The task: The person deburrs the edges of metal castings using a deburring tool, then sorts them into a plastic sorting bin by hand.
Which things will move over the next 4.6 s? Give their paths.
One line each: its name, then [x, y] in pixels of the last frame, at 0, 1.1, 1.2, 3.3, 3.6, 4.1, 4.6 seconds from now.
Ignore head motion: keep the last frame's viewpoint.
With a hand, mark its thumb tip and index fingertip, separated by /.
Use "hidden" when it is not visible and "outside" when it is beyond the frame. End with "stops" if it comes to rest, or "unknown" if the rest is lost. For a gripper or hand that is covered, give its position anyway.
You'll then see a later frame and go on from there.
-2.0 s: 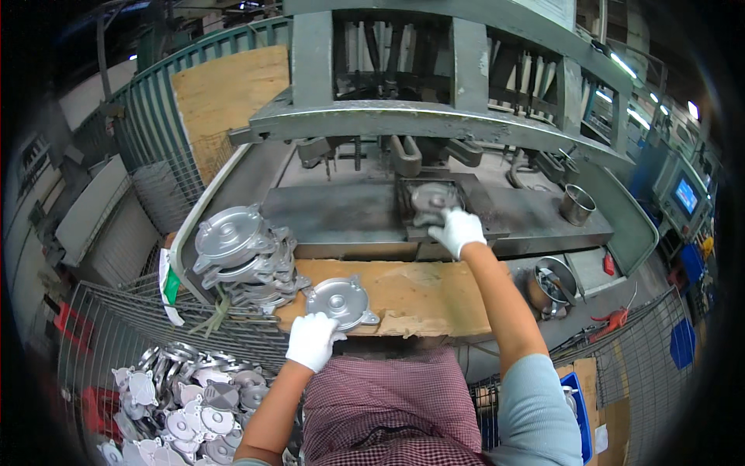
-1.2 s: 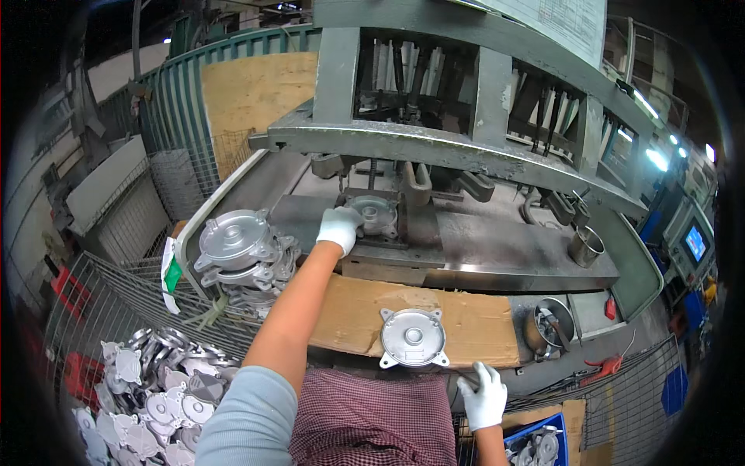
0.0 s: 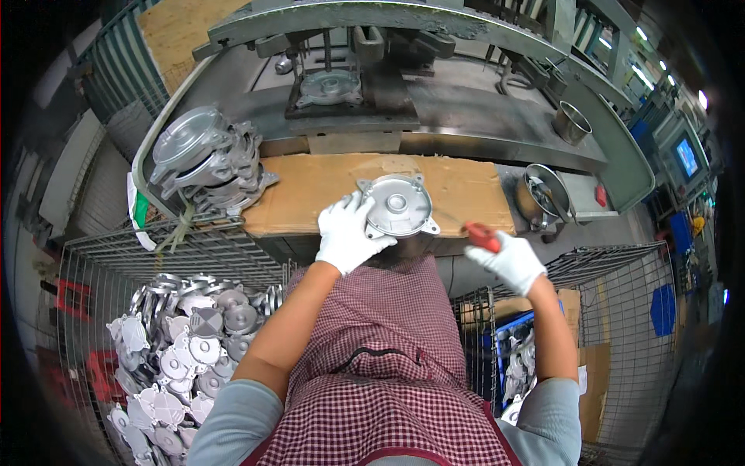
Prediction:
round silver metal casting: [397, 205] [396, 204] [395, 204] [536, 340] hidden hidden hidden
red air blow gun: [481, 236] [467, 206] [470, 213] [605, 251] stops
left hand: [388, 244]/[368, 199] [386, 242]/[367, 199] [386, 242]/[368, 201] [401, 309]/[398, 281] [390, 290]/[387, 269] [316, 205]/[309, 198] [328, 190]/[319, 190]
right hand: [472, 252]/[486, 246] [458, 223]/[477, 220] [461, 230]/[480, 226] [546, 347]/[539, 338] [559, 275]/[564, 271] [571, 225]/[575, 226] [568, 222]/[566, 233]

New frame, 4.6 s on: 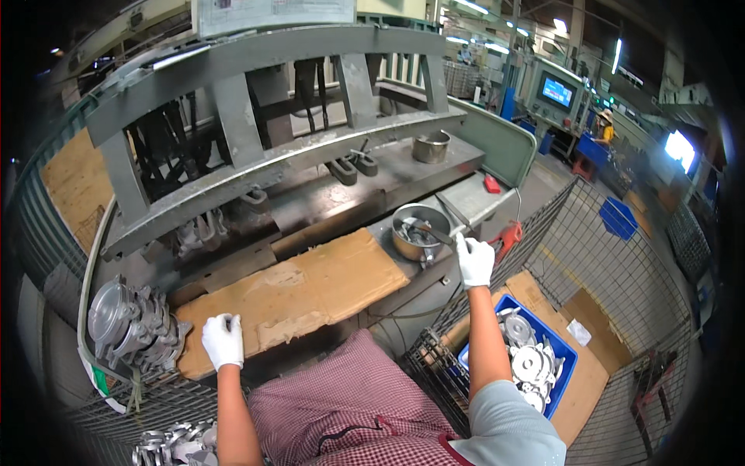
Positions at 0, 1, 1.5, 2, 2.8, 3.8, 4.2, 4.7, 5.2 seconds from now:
small dark-handled brush: [435, 233] [284, 191] [303, 155] [426, 234] [436, 234] stops
left hand: [237, 319]/[230, 321] [242, 319]/[236, 322] [242, 320]/[236, 323] [237, 319]/[231, 320] [229, 319]/[221, 315] [232, 320]/[221, 314] [228, 319]/[210, 308] [224, 319]/[200, 301] [228, 321]/[213, 307]
right hand: [457, 237]/[463, 247] [305, 199]/[314, 195] [318, 159]/[328, 160] [431, 229]/[438, 227] [458, 232]/[461, 235] stops

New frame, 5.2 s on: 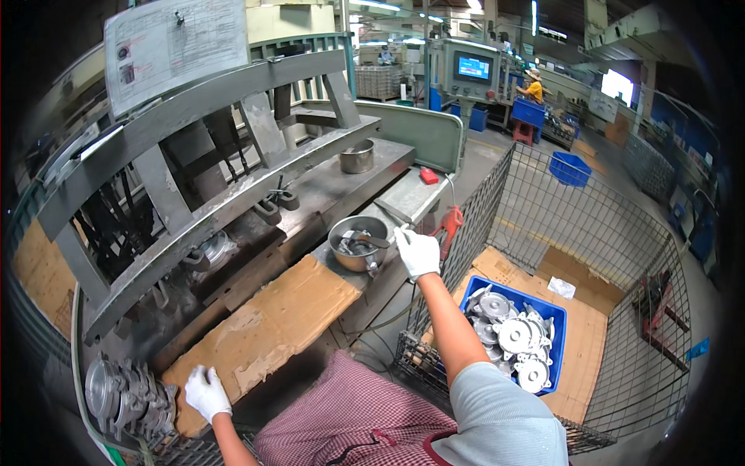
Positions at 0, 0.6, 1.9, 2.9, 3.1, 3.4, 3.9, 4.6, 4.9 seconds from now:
small dark-handled brush: [375, 241] [375, 241] [297, 219] [219, 236] [208, 242] [192, 251] [166, 266] [165, 264] [223, 267]
left hand: [210, 374]/[193, 365] [210, 374]/[194, 366] [216, 371]/[208, 370] [221, 369]/[216, 369] [222, 368]/[219, 370] [223, 367]/[221, 371] [222, 366]/[221, 370] [224, 367]/[221, 370] [220, 368]/[216, 368]
right hand: [395, 234]/[401, 238] [395, 232]/[401, 238] [317, 222]/[319, 217] [215, 242]/[221, 242] [189, 231]/[193, 229] [193, 227]/[198, 226] [176, 263]/[185, 258] [155, 279]/[160, 273] [234, 271]/[236, 259]

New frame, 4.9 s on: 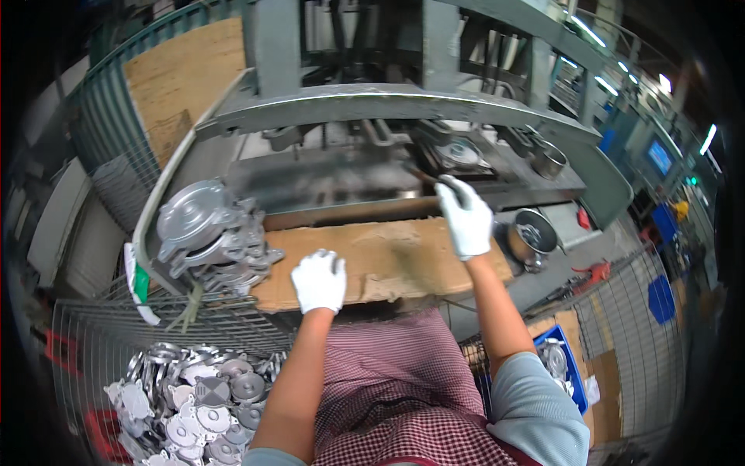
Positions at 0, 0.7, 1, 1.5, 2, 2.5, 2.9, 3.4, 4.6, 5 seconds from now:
red air blow gun: [596, 274] [596, 274] [596, 274] [596, 274] [596, 274] [596, 274] [596, 274] [596, 274] [490, 176] [473, 164]
small dark-handled brush: [421, 176] [539, 245] [540, 241] [539, 235] [537, 229] [537, 237] stops
left hand: [340, 261]/[332, 258] [335, 260]/[328, 258] [339, 259]/[332, 258] [345, 268]/[334, 267] [343, 287]/[327, 279] [335, 270]/[322, 272] [333, 248]/[315, 234] [333, 250]/[320, 244] [330, 252]/[319, 249] [332, 255]/[321, 250]
right hand: [443, 188]/[447, 178] [555, 243]/[559, 241] [567, 247]/[567, 243] [569, 233]/[570, 232] [561, 229]/[560, 225] [557, 239]/[558, 238] [561, 247]/[562, 247] [562, 249]/[563, 247] [481, 190]/[492, 192] [464, 176]/[478, 174]

